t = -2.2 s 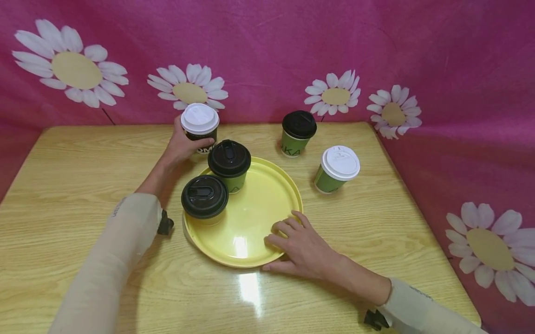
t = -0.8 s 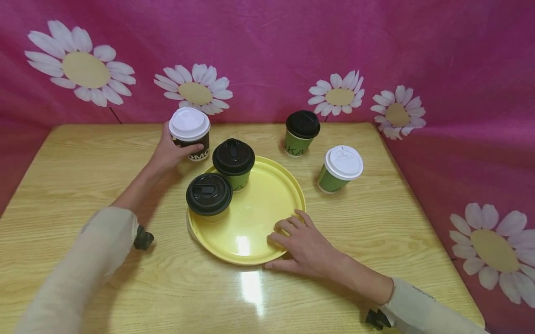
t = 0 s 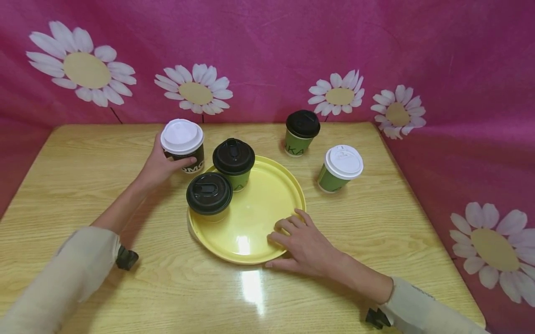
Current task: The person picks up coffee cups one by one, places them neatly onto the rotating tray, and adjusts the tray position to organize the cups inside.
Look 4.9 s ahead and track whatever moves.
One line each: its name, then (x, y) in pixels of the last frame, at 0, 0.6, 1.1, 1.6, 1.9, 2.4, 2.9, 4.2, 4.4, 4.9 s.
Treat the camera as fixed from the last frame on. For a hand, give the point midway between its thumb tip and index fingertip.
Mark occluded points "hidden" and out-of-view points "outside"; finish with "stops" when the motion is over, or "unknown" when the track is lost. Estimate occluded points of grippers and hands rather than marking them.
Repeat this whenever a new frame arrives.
black coffee cup with white lid: (184, 145) (178, 152) (174, 157) (166, 165) (162, 170) (159, 178) (155, 185) (146, 206) (148, 210) (154, 215)
left hand: (190, 144) (185, 151) (181, 158) (173, 165) (170, 169) (167, 179) (163, 185) (156, 207) (158, 210) (165, 216)

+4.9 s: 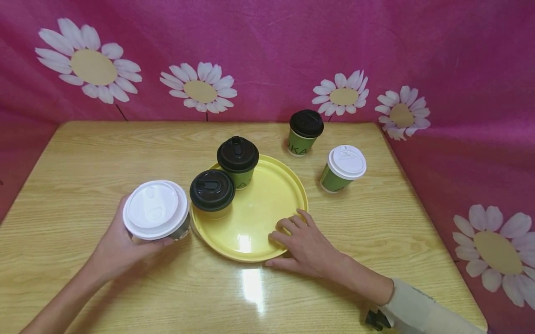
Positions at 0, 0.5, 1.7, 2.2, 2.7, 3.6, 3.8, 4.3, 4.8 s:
black coffee cup with white lid: (158, 212) (164, 217) (193, 219) (207, 222) (225, 225) (237, 226) (238, 227) (242, 229) (244, 232)
left hand: (168, 213) (175, 219) (202, 220) (214, 224) (232, 227) (243, 227) (243, 227) (246, 228) (248, 230)

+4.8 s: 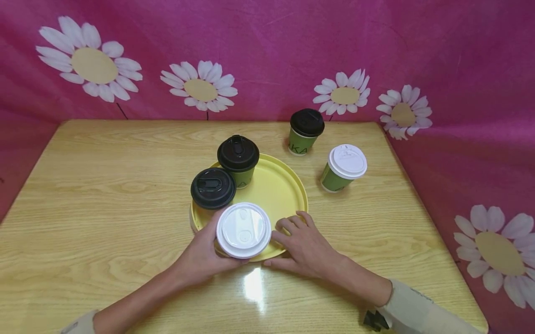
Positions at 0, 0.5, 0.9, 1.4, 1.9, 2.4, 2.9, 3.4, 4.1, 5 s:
left hand: (247, 230) (247, 230) (246, 229) (247, 229) (246, 227) (247, 227) (247, 228) (247, 227) (233, 230) (213, 225)

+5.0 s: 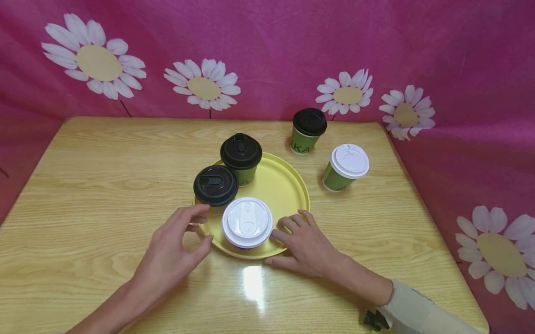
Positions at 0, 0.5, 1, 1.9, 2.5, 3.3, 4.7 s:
black coffee cup with white lid: (247, 224) (247, 224) (247, 224) (247, 223) (246, 223) (241, 222) (237, 221)
left hand: (216, 222) (242, 228) (258, 230) (260, 231) (257, 231) (251, 231) (245, 231)
right hand: (275, 246) (274, 246) (275, 246) (274, 247) (272, 248) (272, 249) (291, 222)

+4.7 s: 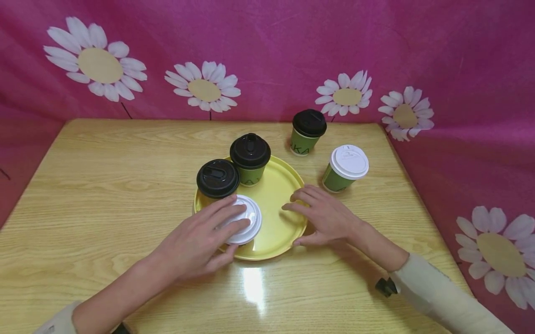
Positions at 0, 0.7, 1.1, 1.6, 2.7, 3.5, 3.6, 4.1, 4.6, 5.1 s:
black coffee cup with white lid: (237, 222) (236, 221) (235, 220) (233, 220) (229, 215) (226, 214) (225, 213) (223, 212) (221, 209) (220, 207)
green coffee cup with black lid: (251, 159) (251, 159) (252, 158) (254, 159) (261, 160) (264, 161) (265, 161) (267, 161) (269, 161) (271, 163)
tan coffee cup with black lid: (219, 183) (220, 182) (220, 182) (221, 180) (225, 174) (227, 172) (228, 172) (229, 170) (230, 169) (232, 167)
left hand: (246, 231) (244, 230) (243, 230) (240, 229) (232, 224) (234, 223) (234, 223) (231, 221) (229, 219) (228, 216)
right hand: (292, 223) (295, 225) (295, 227) (294, 228) (288, 235) (285, 239) (285, 240) (283, 242) (281, 244) (278, 246)

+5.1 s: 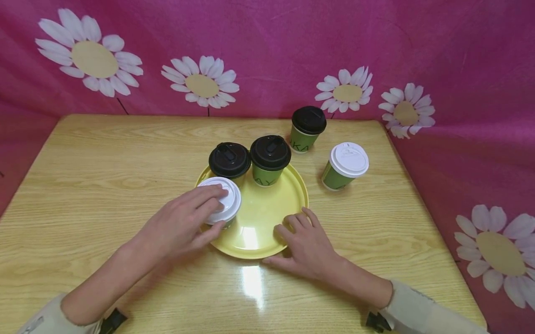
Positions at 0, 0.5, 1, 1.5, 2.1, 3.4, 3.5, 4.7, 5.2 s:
left hand: (227, 215) (224, 214) (223, 212) (222, 210) (238, 218) (261, 251) (260, 252) (253, 251) (253, 250)

